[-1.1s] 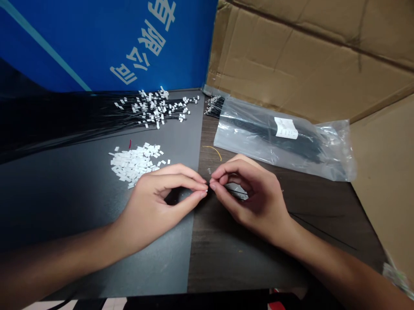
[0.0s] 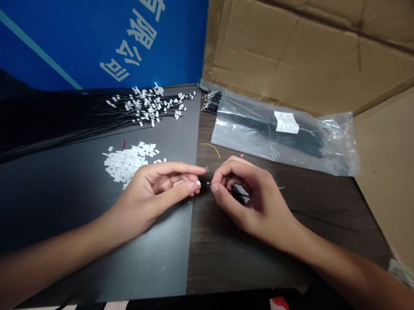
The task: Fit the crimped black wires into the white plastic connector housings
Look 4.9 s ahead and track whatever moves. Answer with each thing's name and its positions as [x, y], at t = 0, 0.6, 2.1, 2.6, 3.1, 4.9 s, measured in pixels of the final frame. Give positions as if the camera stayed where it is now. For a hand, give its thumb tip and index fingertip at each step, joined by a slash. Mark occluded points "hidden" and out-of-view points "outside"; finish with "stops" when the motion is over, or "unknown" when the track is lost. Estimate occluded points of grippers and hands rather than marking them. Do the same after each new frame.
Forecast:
white connector housing: [198, 183] [200, 184] [203, 192] [205, 198] [204, 199] [185, 178]
pair of crimped black wires: [285, 210] [281, 210] [281, 208] [282, 208] [281, 209] [270, 215]
left hand: [209, 189]/[207, 177] [208, 193]/[204, 182] [209, 198]/[208, 194] [202, 195]/[212, 200] [203, 197]/[210, 204] [207, 186]/[191, 188]
right hand: [212, 187]/[212, 194] [208, 192]/[209, 199] [209, 197]/[210, 205] [211, 202]/[211, 209] [207, 203]/[211, 211] [228, 173]/[231, 186]

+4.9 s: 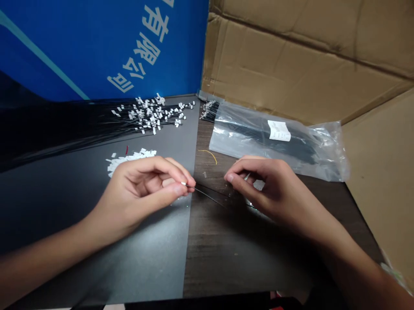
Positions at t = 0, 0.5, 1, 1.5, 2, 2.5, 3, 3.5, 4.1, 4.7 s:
pair of crimped black wires: [288, 202] [270, 206] [271, 198] [269, 201] [270, 210] [274, 217] [271, 220] stops
right hand: [224, 179]/[227, 191] [211, 188]/[210, 194] [221, 176]/[217, 181] [220, 177]/[211, 178] [215, 184]/[210, 191] [209, 196]/[208, 204] [209, 196]/[208, 206] [211, 197]/[211, 206] [211, 200]/[210, 212] [209, 201]/[210, 213]

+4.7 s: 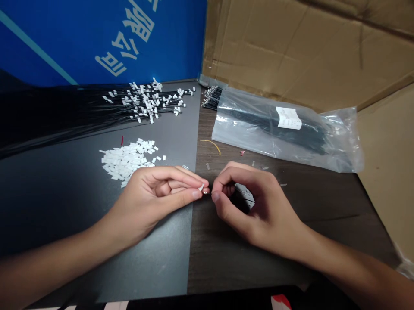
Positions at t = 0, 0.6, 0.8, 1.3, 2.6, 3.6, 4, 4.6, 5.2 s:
white connector housing: [201, 188] [203, 192] [204, 192] [205, 195] [206, 199] [207, 201] [206, 202] [204, 200] [178, 188]
pair of crimped black wires: [285, 215] [284, 216] [284, 216] [284, 216] [286, 216] [284, 216] [283, 215] [295, 217] [286, 231]
left hand: [211, 198]/[202, 191] [214, 201]/[206, 195] [214, 202]/[206, 196] [203, 199]/[211, 200] [203, 198]/[213, 204] [205, 200]/[215, 205] [205, 201]/[213, 208] [202, 197]/[214, 204] [194, 199]/[186, 192]
right hand: [214, 194]/[215, 207] [214, 197]/[214, 208] [215, 197]/[214, 209] [214, 204]/[215, 212] [213, 205]/[214, 216] [209, 214]/[219, 218] [208, 214]/[216, 218] [205, 207]/[210, 216] [213, 177]/[210, 193]

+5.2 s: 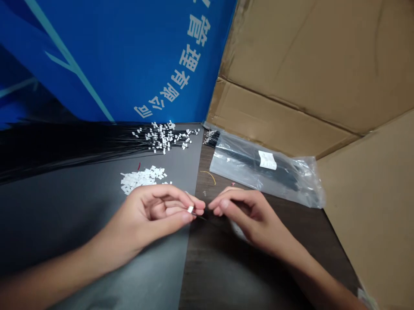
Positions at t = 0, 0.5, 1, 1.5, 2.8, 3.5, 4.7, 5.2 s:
pair of crimped black wires: [256, 241] [130, 192] [47, 159] hidden hidden hidden hidden hidden
pair of crimped black wires: hidden hidden hidden hidden hidden [287, 199] [281, 196] [318, 190]
single crimped black wire: hidden hidden hidden hidden hidden [283, 199] [279, 195] [274, 199]
single crimped black wire: hidden hidden hidden hidden hidden [285, 204] [279, 199] [276, 204]
right hand: [212, 203]/[208, 216] [203, 137]/[207, 132] [201, 136]/[205, 130] [203, 122]/[202, 123] unknown

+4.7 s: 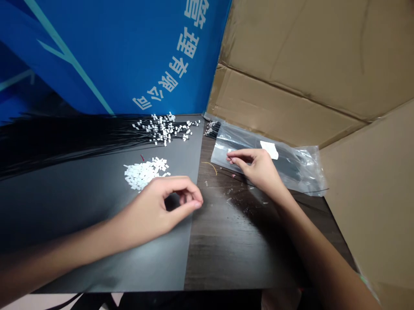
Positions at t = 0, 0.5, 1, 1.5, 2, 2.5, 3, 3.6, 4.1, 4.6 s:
pair of crimped black wires: [281, 184] [318, 176] [306, 219] [263, 228] [256, 227] [259, 227] [263, 232] [262, 225] [259, 226] [259, 229]
left hand: [198, 199]/[198, 208] [199, 213]/[196, 214] [203, 216]/[194, 217] [200, 210]/[192, 208] [201, 215]/[201, 214] [200, 212]/[197, 214] [180, 231]/[204, 238] [195, 214]/[203, 218] [194, 207]/[197, 209] [201, 215]/[198, 208]
right hand: [231, 158]/[224, 157] [281, 140]/[273, 138] [244, 184]/[237, 189] [207, 206]/[203, 211] [192, 217]/[199, 220] [205, 211]/[199, 217] [198, 234]/[208, 233] [203, 240]/[213, 235] [197, 220]/[199, 222] [190, 231]/[203, 226]

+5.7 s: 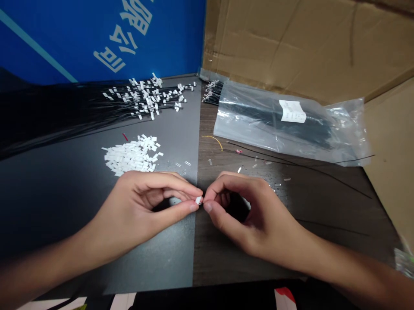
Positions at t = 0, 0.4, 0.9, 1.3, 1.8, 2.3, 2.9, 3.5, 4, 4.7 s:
white connector housing: [199, 201] [199, 203] [200, 205] [202, 208] stops
left hand: [203, 204]/[207, 201] [200, 205]/[209, 204] [199, 204]/[208, 210] [197, 204]/[210, 213] stops
right hand: [202, 207]/[204, 215] [205, 207]/[207, 217] [206, 211]/[205, 218] [207, 215]/[208, 223] [210, 219]/[211, 225] [208, 220]/[210, 225] stops

